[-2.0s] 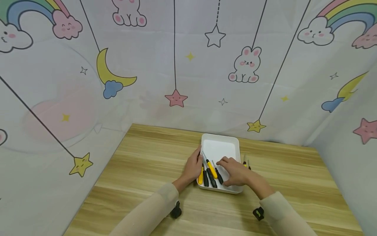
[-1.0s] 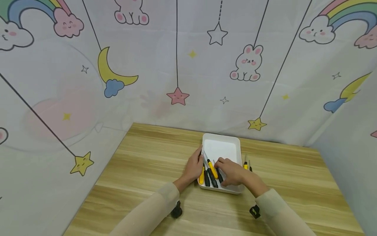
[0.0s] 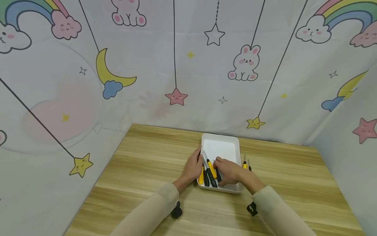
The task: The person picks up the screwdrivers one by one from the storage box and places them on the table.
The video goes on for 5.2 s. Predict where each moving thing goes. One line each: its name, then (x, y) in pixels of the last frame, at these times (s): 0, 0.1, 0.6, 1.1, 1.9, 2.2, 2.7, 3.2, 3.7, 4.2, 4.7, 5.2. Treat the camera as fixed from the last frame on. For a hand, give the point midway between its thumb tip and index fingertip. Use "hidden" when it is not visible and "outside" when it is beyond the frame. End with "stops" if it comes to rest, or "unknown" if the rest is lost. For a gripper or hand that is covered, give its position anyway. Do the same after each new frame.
small black screwdriver: (218, 174) (218, 174) (222, 172) (226, 170) (229, 168) (231, 168) (236, 166) (241, 165) (247, 164) (253, 165) (256, 166) (257, 169)
right hand: (212, 177) (213, 177) (216, 173) (220, 171) (222, 169) (224, 168) (229, 166) (234, 165) (240, 165) (245, 165) (249, 167) (249, 170)

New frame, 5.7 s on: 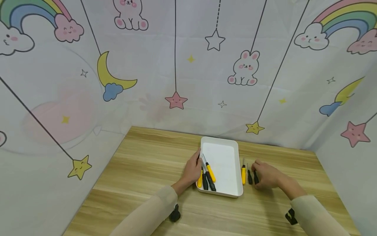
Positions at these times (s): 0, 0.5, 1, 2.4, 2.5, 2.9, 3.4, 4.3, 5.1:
right hand: (248, 179) (248, 178) (249, 178) (239, 163) (238, 162) (235, 155) (235, 152) (230, 156) (228, 160)

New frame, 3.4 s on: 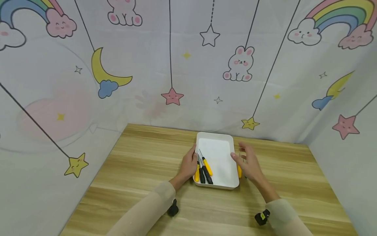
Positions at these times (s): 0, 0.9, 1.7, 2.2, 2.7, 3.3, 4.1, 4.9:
left hand: (193, 147) (192, 147) (196, 148) (205, 156) (205, 157) (202, 163) (204, 164) (206, 168)
right hand: (231, 147) (225, 151) (224, 155) stops

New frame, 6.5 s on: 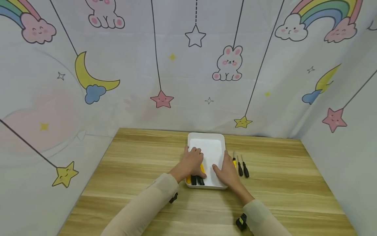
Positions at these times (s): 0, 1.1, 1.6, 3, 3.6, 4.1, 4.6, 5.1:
yellow-handled screwdriver: (202, 168) (202, 159) (196, 158) (183, 154) (179, 159) (178, 161) stops
left hand: (200, 167) (201, 159) (195, 158) (183, 153) (179, 159) (178, 161) stops

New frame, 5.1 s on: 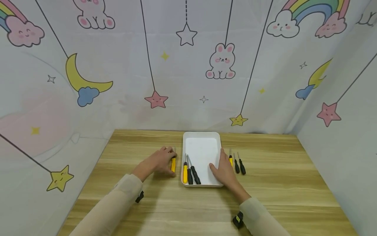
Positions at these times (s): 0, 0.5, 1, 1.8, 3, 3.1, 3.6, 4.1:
left hand: (175, 164) (175, 164) (175, 163) (176, 153) (183, 154) (184, 155) (188, 161) (191, 168)

